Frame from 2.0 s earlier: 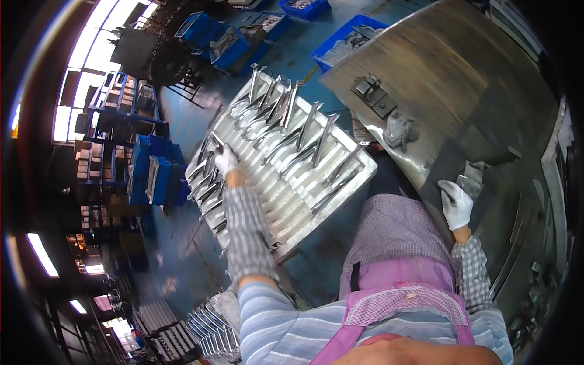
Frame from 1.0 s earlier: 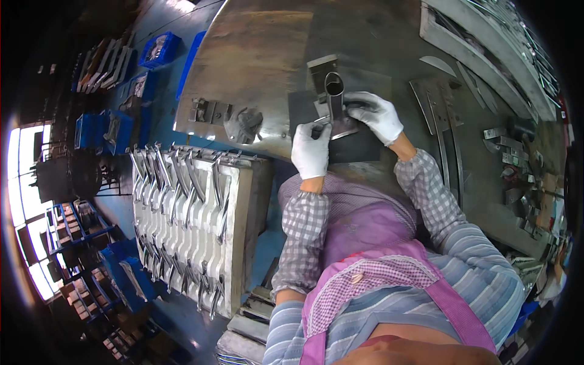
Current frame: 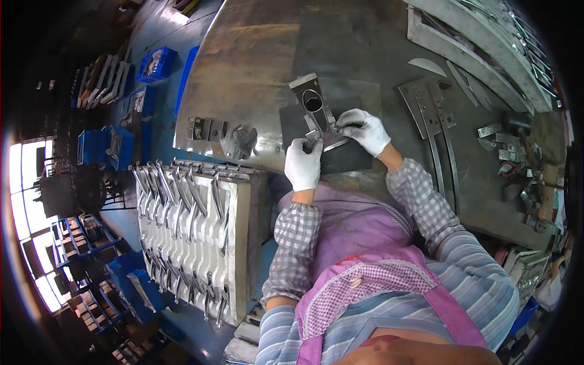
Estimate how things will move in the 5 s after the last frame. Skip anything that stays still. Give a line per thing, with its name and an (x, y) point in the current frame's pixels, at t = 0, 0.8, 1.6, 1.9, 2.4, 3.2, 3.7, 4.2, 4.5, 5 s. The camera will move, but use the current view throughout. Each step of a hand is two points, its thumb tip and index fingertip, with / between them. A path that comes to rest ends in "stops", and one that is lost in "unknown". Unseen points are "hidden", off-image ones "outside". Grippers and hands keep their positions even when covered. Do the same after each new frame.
bent chrome tube: (318, 113) (317, 110) (202, 226) (212, 211) stops
bent chrome tube: (195, 195) (195, 195) (195, 195) (195, 195) (198, 204) (318, 107) (316, 113) (324, 106) (241, 196) (201, 197)
left hand: (320, 143)/(308, 148) (320, 140)/(308, 146) (213, 224)/(209, 221) (212, 206)/(209, 205) (213, 202)/(205, 190) (315, 139)/(306, 137) (318, 139)/(307, 146) (314, 142)/(306, 143) (248, 194)/(237, 180) (206, 200)/(202, 198)
right hand: (343, 133)/(341, 125) (338, 133)/(340, 123) (301, 166)/(296, 159) (331, 146)/(328, 140) (311, 169)/(301, 163) (331, 126)/(328, 113) (339, 137)/(339, 124) (324, 136)/(319, 123) (295, 175)/(281, 174) (317, 159)/(305, 158)

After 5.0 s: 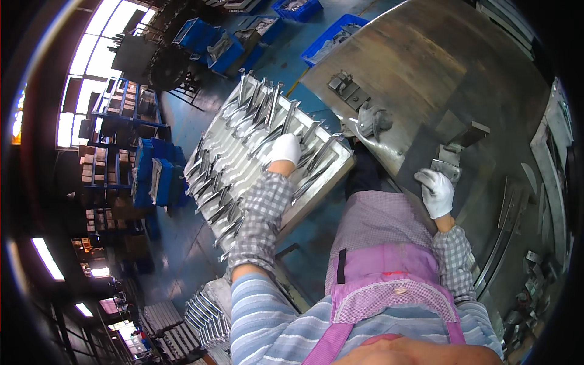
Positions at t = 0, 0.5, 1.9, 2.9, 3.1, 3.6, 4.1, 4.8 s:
bent chrome tube: (287, 120) (262, 153) (450, 152) (273, 152) (287, 144) hidden hidden hidden
bent chrome tube: hidden hidden (285, 125) (285, 125) (285, 125) (271, 113) (425, 202) (455, 149)
left hand: (301, 147)/(298, 143) (259, 159)/(255, 157) (433, 171)/(420, 168) (281, 157)/(273, 157) (284, 149)/(283, 149) (284, 125)/(275, 126) (412, 207)/(416, 196) (431, 168)/(429, 162)
right hand: (426, 185)/(420, 178) (425, 191)/(421, 184) (449, 183)/(457, 173) (419, 182)/(418, 177) (419, 184)/(418, 178) (419, 186)/(419, 179) (436, 196)/(439, 187) (441, 165)/(446, 161)

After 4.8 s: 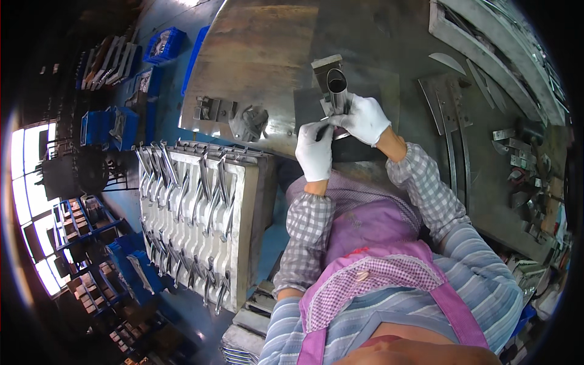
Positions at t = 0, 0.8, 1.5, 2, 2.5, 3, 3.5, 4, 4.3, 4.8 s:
bent chrome tube: (338, 94) (338, 100) (173, 179) (188, 173) hidden hidden hidden hidden hidden hidden
bent chrome tube: hidden hidden hidden (168, 164) (167, 193) (353, 96) (337, 98) (333, 98) (305, 143) (178, 179)
left hand: (326, 128)/(321, 123) (334, 125)/(323, 128) (183, 175)/(175, 165) (189, 181)/(190, 181) (171, 209)/(165, 209) (328, 158)/(328, 154) (334, 127)/(322, 127) (334, 127)/(321, 127) (318, 151)/(304, 142) (185, 190)/(183, 189)
right hand: (331, 120)/(336, 112) (358, 126)/(358, 114) (312, 144)/(302, 138) (322, 152)/(312, 150) (328, 158)/(318, 153) (345, 116)/(344, 107) (358, 129)/(355, 119) (358, 119)/(356, 106) (315, 158)/(310, 145) (317, 151)/(307, 148)

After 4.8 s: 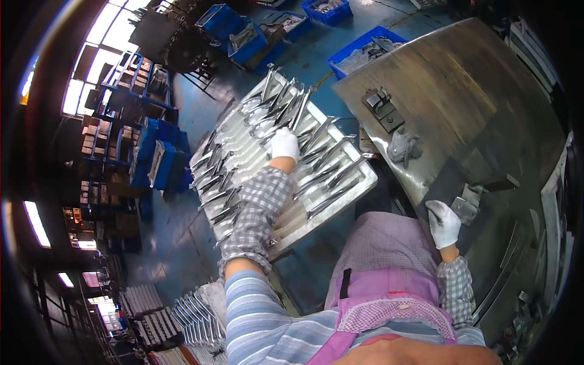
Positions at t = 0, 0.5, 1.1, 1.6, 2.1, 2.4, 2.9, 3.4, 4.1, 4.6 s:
bent chrome tube: hidden (296, 108) (437, 246) (476, 195) (467, 197) (474, 193) (470, 191) (468, 188) (447, 213) (290, 109)
left hand: (292, 140)/(290, 138) (296, 119)/(289, 115) (432, 228)/(435, 250) (448, 199)/(446, 192) (454, 206)/(448, 197) (447, 198)/(442, 194) (454, 207)/(448, 200) (453, 205)/(443, 199) (446, 209)/(446, 201) (297, 117)/(291, 107)
right hand: (432, 213)/(430, 206) (431, 211)/(430, 206) (455, 226)/(458, 215) (460, 207)/(466, 203) (470, 213)/(482, 197) (465, 206)/(473, 197) (481, 215)/(487, 203) (466, 220)/(473, 212) (461, 215)/(459, 204) (434, 216)/(430, 208)

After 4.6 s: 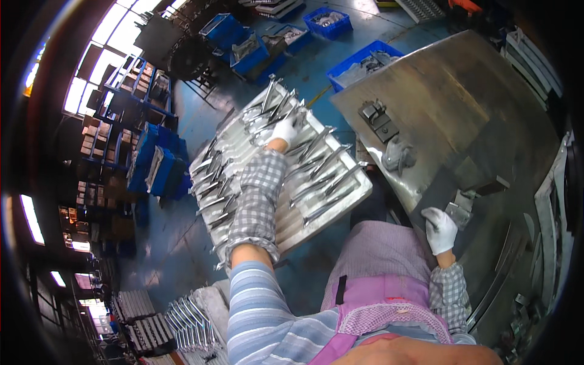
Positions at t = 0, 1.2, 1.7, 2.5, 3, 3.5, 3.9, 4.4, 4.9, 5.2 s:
bent chrome tube: hidden (348, 167) (480, 205) (461, 198) (453, 192) (279, 126) hidden hidden hidden hidden
bent chrome tube: hidden hidden hidden hidden hidden hidden (290, 109) (409, 241) (476, 201) (464, 195)
left hand: (302, 126)/(296, 116) (348, 195)/(343, 186) (434, 228)/(435, 223) (444, 214)/(435, 208) (445, 212)/(439, 197) (282, 138)/(281, 136) (298, 123)/(293, 119) (418, 235)/(411, 242) (439, 207)/(436, 202) (448, 212)/(439, 205)
right hand: (430, 222)/(426, 215) (418, 224)/(416, 211) (464, 212)/(470, 212) (460, 227)/(468, 219) (444, 211)/(452, 203) (441, 221)/(441, 215) (442, 226)/(442, 220) (419, 233)/(415, 218) (459, 211)/(461, 212) (466, 226)/(472, 216)

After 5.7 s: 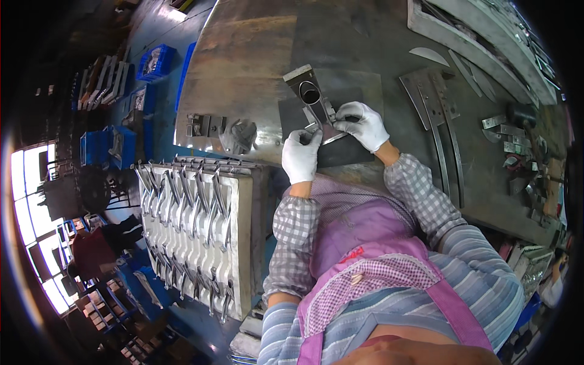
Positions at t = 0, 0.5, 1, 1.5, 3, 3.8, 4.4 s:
bent chrome tube: (316, 106) (291, 160) (156, 185) hidden hidden hidden hidden
bent chrome tube: hidden hidden hidden (151, 206) (312, 110) (303, 154) (254, 155)
left hand: (318, 133)/(307, 138) (305, 175)/(300, 155) (166, 189)/(162, 185) (162, 212)/(158, 208) (314, 136)/(302, 141) (299, 155)/(298, 150) (263, 164)/(272, 159)
right hand: (339, 129)/(339, 119) (297, 162)/(283, 164) (320, 156)/(305, 156) (320, 157)/(306, 155) (337, 134)/(335, 121) (307, 142)/(293, 137) (246, 157)/(248, 150)

